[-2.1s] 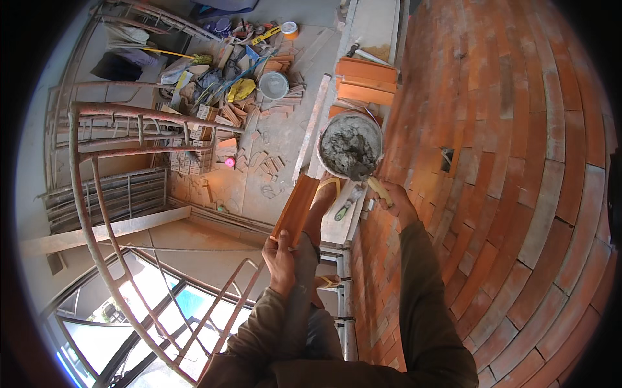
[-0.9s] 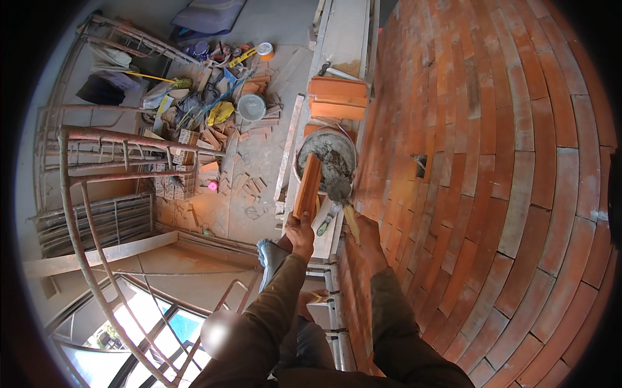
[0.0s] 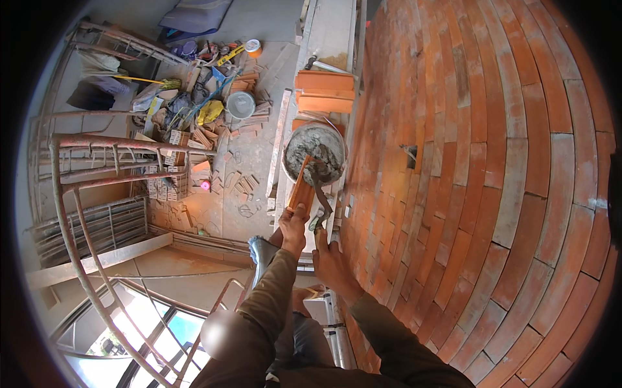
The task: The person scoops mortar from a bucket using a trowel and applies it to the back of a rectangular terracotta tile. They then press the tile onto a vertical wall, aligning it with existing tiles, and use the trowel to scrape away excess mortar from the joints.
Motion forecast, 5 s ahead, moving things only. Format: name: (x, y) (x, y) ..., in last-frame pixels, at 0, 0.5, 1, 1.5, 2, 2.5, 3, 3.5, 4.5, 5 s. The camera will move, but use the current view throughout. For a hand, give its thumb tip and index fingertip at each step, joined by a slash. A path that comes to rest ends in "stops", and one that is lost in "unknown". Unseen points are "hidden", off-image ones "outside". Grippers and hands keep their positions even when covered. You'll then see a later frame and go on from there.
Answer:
rectangular terracotta tile: (302, 190) (302, 189) (304, 191) (302, 192) (303, 192) (296, 193) (289, 186) (284, 191) (297, 187) (300, 189)
wooden-handled trowel: (324, 208) (334, 197) (340, 189) (335, 201) (340, 195) (333, 224) (333, 175) (327, 180) (324, 197) (341, 219)
left hand: (301, 204)/(301, 207) (299, 206)/(298, 208) (296, 205)/(296, 208) (296, 206)/(297, 207) (298, 205)/(299, 208) (290, 204)/(292, 204) (289, 205)/(289, 203) (283, 207)/(286, 208) (291, 201)/(293, 203) (294, 200)/(296, 198)
right hand: (316, 254)/(325, 231) (331, 237)/(341, 218) (342, 211)/(345, 200) (363, 215)/(350, 218) (342, 229)/(345, 219) (341, 251)/(346, 238) (336, 182)/(343, 182) (338, 183)/(333, 190) (323, 233)/(329, 219) (337, 255)/(344, 242)

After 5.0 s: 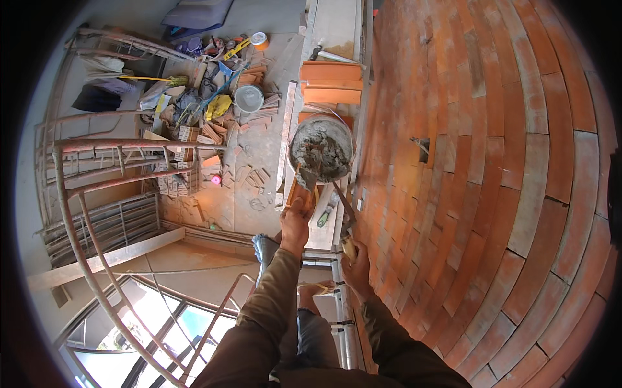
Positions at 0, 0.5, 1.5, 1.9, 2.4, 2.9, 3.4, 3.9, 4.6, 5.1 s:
rectangular terracotta tile: (305, 186) (308, 183) (295, 179) (292, 178) (296, 179) (309, 180) (297, 176) (293, 180) (291, 181) (303, 176)
wooden-handled trowel: (349, 217) (340, 186) (345, 171) (329, 169) (345, 182) (330, 215) (349, 181) (334, 167) (341, 178) (337, 191)
right hand: (344, 255)/(352, 241) (338, 216)/(344, 202) (349, 180)/(356, 180) (334, 171)/(340, 179) (356, 209)/(357, 201) (333, 249)/(338, 235) (355, 213)/(359, 199) (339, 169)/(341, 169) (355, 180)/(348, 185) (339, 230)/(347, 215)

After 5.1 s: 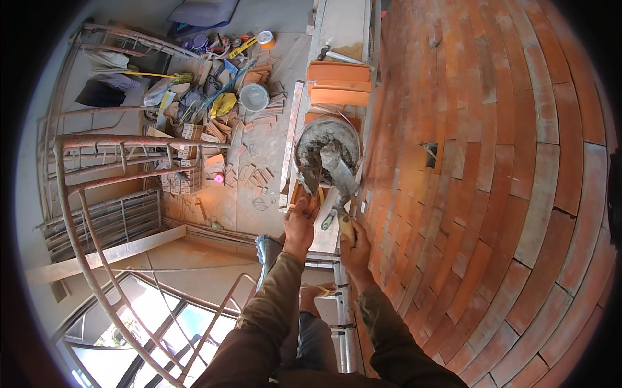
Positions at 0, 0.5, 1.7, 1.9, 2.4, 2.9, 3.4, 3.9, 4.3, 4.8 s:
rectangular terracotta tile: (309, 178) (319, 176) (330, 152) (338, 148) (388, 239) outside hidden hidden hidden hidden
wooden-handled trowel: (343, 194) (335, 213) (325, 179) (336, 177) hidden hidden hidden hidden hidden hidden
left hand: (304, 199)/(306, 195) (305, 199)/(310, 194) (317, 186)/(321, 181) (319, 183)/(323, 173) (307, 269)/(331, 236) outside unknown
right hand: (344, 234)/(353, 218) (333, 252)/(342, 238) (329, 191)/(337, 188) (343, 180)/(349, 175) (448, 248)/(467, 223) unknown

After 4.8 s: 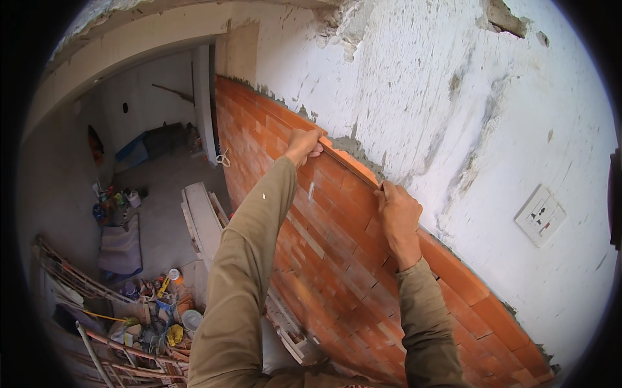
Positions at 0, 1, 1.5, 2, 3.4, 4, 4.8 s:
left hand: (322, 132)/(322, 140) (330, 151)/(325, 142) (330, 160)/(323, 152) (332, 159)/(324, 152) (331, 157)/(324, 148) (337, 160)/(323, 149) (346, 170)/(324, 152)
right hand: (381, 191)/(383, 190) (384, 188)/(391, 192) (385, 188)/(393, 192) (386, 186)/(393, 192) (389, 180)/(397, 185) (387, 193)/(396, 183) (392, 190)/(399, 176)

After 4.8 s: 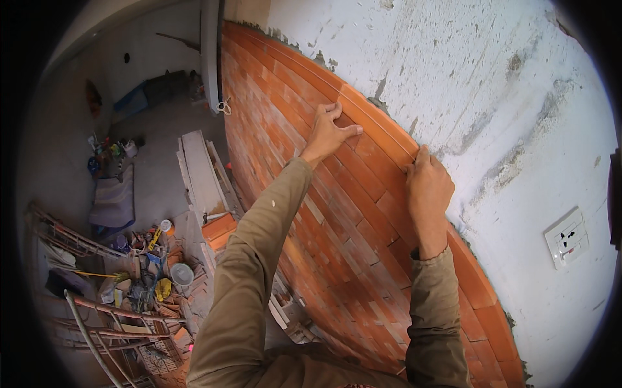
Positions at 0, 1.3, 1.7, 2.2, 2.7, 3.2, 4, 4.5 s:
left hand: (362, 131)/(339, 106) (361, 128)/(338, 104) (358, 129)/(336, 104) (363, 126)/(341, 102) (366, 121)/(355, 108) (365, 116)/(350, 103) (364, 120)/(350, 104) (365, 121)/(342, 99)
right hand: (415, 163)/(425, 149) (390, 190)/(410, 168) (392, 185)/(410, 168) (396, 179)/(411, 165) (403, 168)/(408, 172) stops

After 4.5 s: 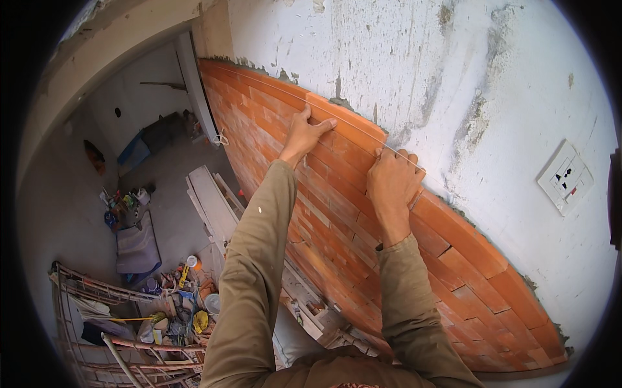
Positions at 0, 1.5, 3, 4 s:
left hand: (336, 121)/(312, 106) (336, 129)/(312, 115) (339, 140)/(323, 123) (331, 138)/(321, 123)
right hand: (380, 153)/(384, 158) (378, 156)/(385, 140) stops

